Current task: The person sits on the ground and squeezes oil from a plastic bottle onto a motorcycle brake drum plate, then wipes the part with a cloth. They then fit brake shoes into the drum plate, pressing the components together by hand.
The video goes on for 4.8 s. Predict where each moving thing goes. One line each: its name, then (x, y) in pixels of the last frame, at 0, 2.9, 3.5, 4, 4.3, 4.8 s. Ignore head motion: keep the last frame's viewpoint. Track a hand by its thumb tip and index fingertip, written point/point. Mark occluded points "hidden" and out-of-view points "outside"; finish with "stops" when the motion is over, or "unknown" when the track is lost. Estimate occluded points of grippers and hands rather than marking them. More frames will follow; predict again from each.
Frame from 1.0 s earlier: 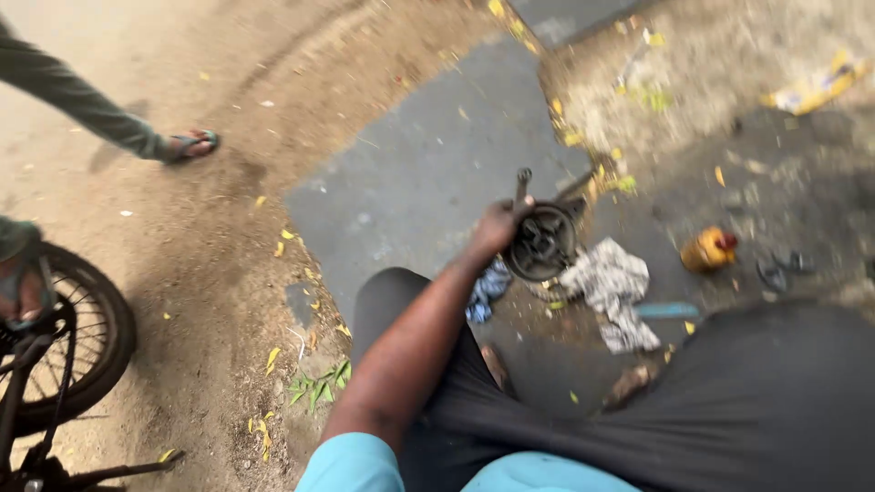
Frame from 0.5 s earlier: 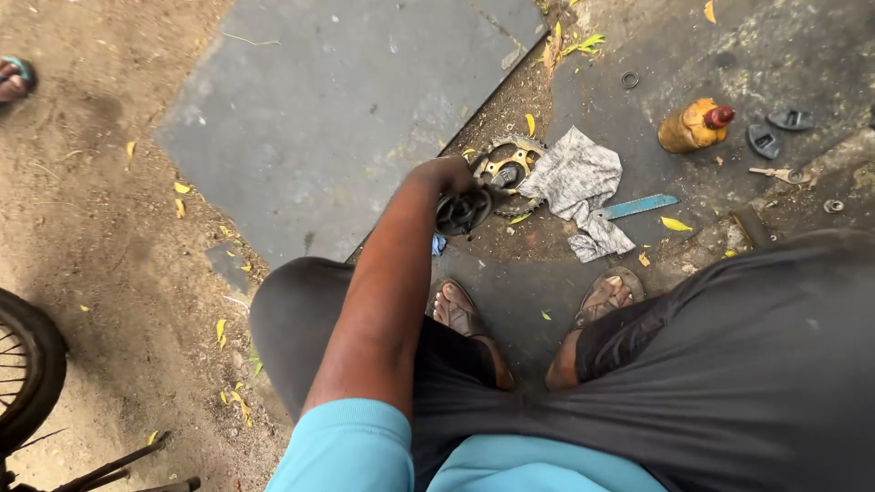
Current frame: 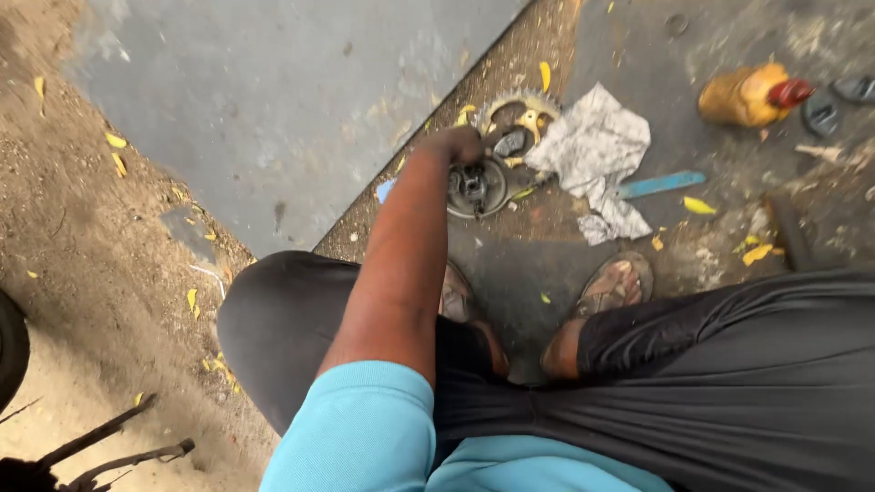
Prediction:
round metal brake drum plate: (476, 187) (493, 253) stops
ring-shaped pair of brake shoes: hidden outside (576, 193) (584, 241) (560, 279) (513, 184)
left hand: (486, 161)/(476, 160) (632, 252)/(630, 192) (535, 192)/(518, 178) (535, 233)/(509, 213) (515, 271)/(502, 252) (491, 171)/(469, 176)

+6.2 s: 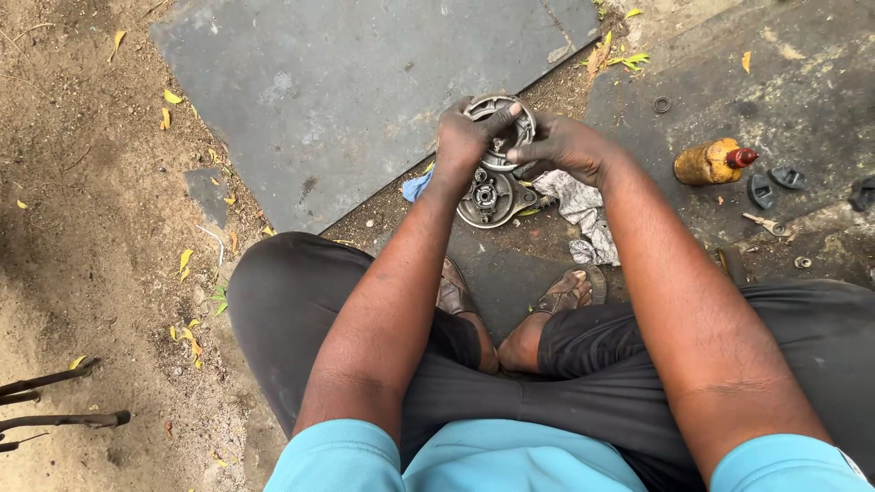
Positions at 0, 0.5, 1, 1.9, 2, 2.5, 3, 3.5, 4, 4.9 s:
ring-shaped pair of brake shoes: (499, 133) (515, 96) (547, 73) (552, 113) (550, 116) (548, 162) (559, 160) (561, 163) (563, 161) (576, 162)
left hand: (517, 109)/(496, 107) (499, 98)/(496, 72) (515, 40)/outside (534, 79)/(527, 42) (533, 85)/(530, 47) (556, 129)/(553, 97) (556, 92)/(547, 89) (549, 73)/(561, 84) (550, 85)/(563, 68) (561, 97)/(564, 58)
right hand: (510, 153)/(504, 133) (539, 84)/(530, 84) (587, 79)/(567, 51) (588, 114)/(575, 103) (585, 124)/(578, 106) (553, 175)/(587, 114) (584, 140)/(597, 130) (559, 151)/(578, 129) (564, 146)/(578, 126) (572, 152)/(587, 134)

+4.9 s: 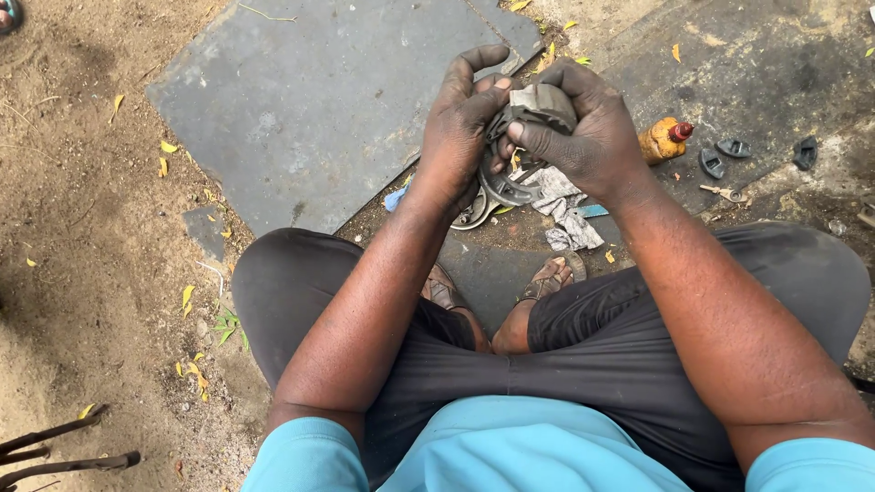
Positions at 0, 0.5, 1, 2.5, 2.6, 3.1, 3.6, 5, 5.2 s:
ring-shaped pair of brake shoes: (524, 139) (526, 140) (530, 140) (513, 116) (517, 113) (515, 126) (495, 88) (480, 120) (482, 115)
left hand: (502, 84)/(502, 53) (505, 84)/(499, 50) (508, 85)/(496, 42) (484, 73)/(490, 40) (484, 65)/(490, 38) (504, 66)/(496, 73) (468, 24)/(458, 35) (459, 55)/(450, 57) (458, 59)/(441, 48)
right hand: (515, 129)/(528, 113) (512, 132)/(527, 118) (517, 126)/(535, 113) (525, 104)/(519, 89) (525, 97)/(521, 88) (518, 105)/(510, 91) (503, 86)/(529, 17) (497, 154)/(494, 138) (499, 147)/(525, 109)

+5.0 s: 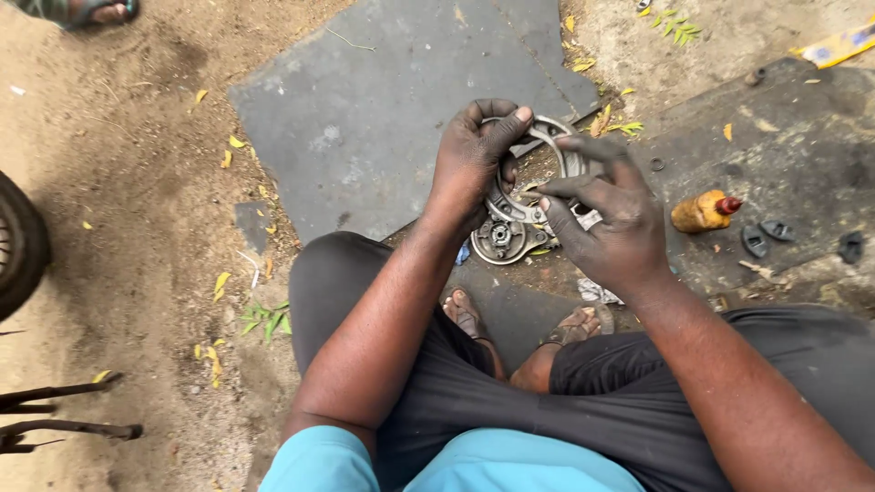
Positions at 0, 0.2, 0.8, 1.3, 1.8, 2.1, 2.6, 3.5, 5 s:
ring-shaped pair of brake shoes: (533, 169) (536, 165) (550, 171) (545, 170) (545, 176) (546, 185) (535, 202) (530, 211) (537, 165)
left hand: (524, 111)/(515, 111) (524, 113)/(509, 102) (540, 127)/(524, 105) (543, 131)/(517, 94) (552, 141)/(521, 96) (555, 147)/(528, 98) (548, 148)/(529, 110) (550, 159)/(533, 106) (517, 144)/(526, 107)
right hand: (544, 203)/(544, 188) (548, 197)/(578, 167) (548, 198)/(572, 153) (532, 203)/(552, 171) (529, 205)/(543, 165) (526, 208)/(538, 159) (530, 226)/(540, 166) (515, 229)/(530, 180) (563, 177)/(576, 117)

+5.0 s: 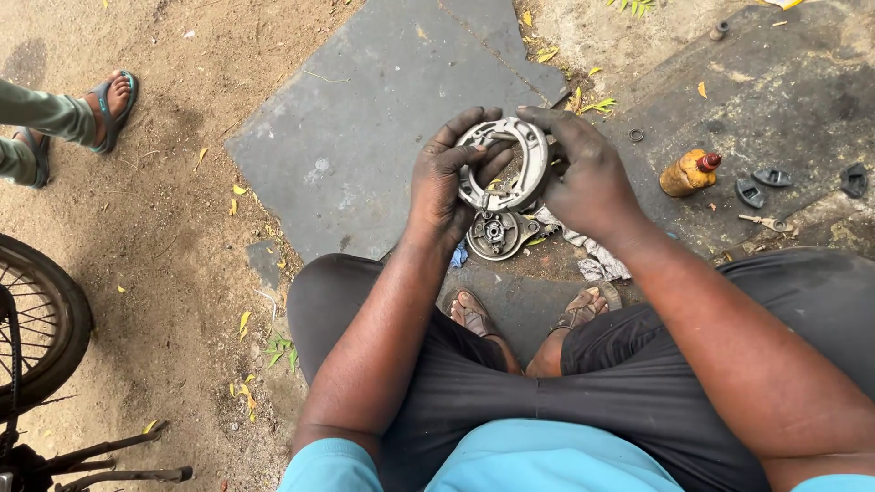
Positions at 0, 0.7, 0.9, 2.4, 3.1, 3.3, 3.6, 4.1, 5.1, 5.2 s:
ring-shaped pair of brake shoes: (502, 164) (521, 174) (526, 174) (540, 171) (544, 169) (545, 168) (543, 168) (525, 166) stops
left hand: (479, 148)/(483, 113) (507, 156)/(506, 114) (514, 153)/(510, 121) (528, 152)/(528, 124) (539, 157)/(537, 125) (536, 155)/(534, 122) (534, 155)/(533, 123) (511, 152)/(518, 119) (490, 134)/(499, 111) (495, 136)/(500, 116)
right hand: (527, 171)/(524, 113) (535, 157)/(536, 134) (533, 156)/(540, 133) (541, 152)/(555, 129) (537, 151)/(557, 130) (540, 152)/(560, 130) (540, 151)/(560, 129) (527, 158)/(543, 138) (540, 148)/(535, 124) (541, 142)/(538, 118)

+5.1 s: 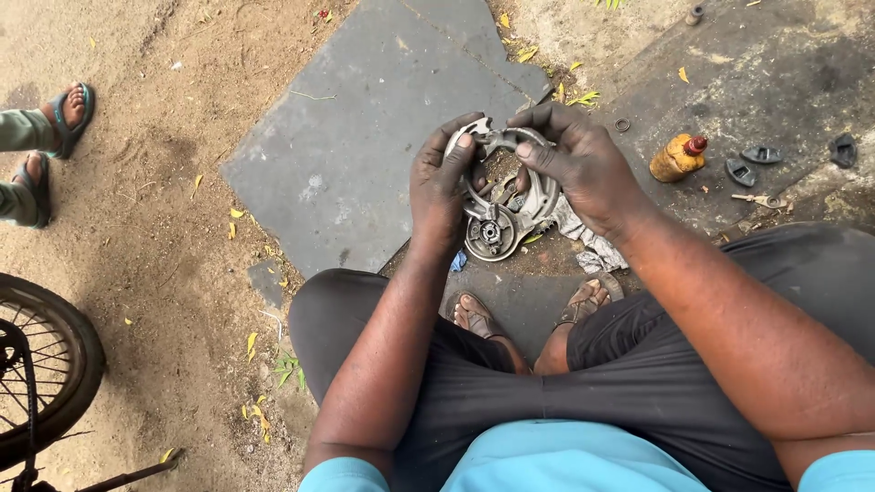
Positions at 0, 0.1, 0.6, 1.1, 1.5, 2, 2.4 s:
left hand: (472, 141)/(479, 119) (477, 143)/(481, 123) (478, 144)/(479, 131) (475, 158)/(471, 140) (471, 158)/(471, 130) (488, 158)/(489, 124) (494, 136)/(502, 127)
right hand: (521, 152)/(514, 129) (522, 146)/(517, 123) (520, 140)/(537, 123) (520, 131)/(534, 122) (504, 137)/(517, 125) (525, 143)/(538, 131) (532, 139)/(541, 124)

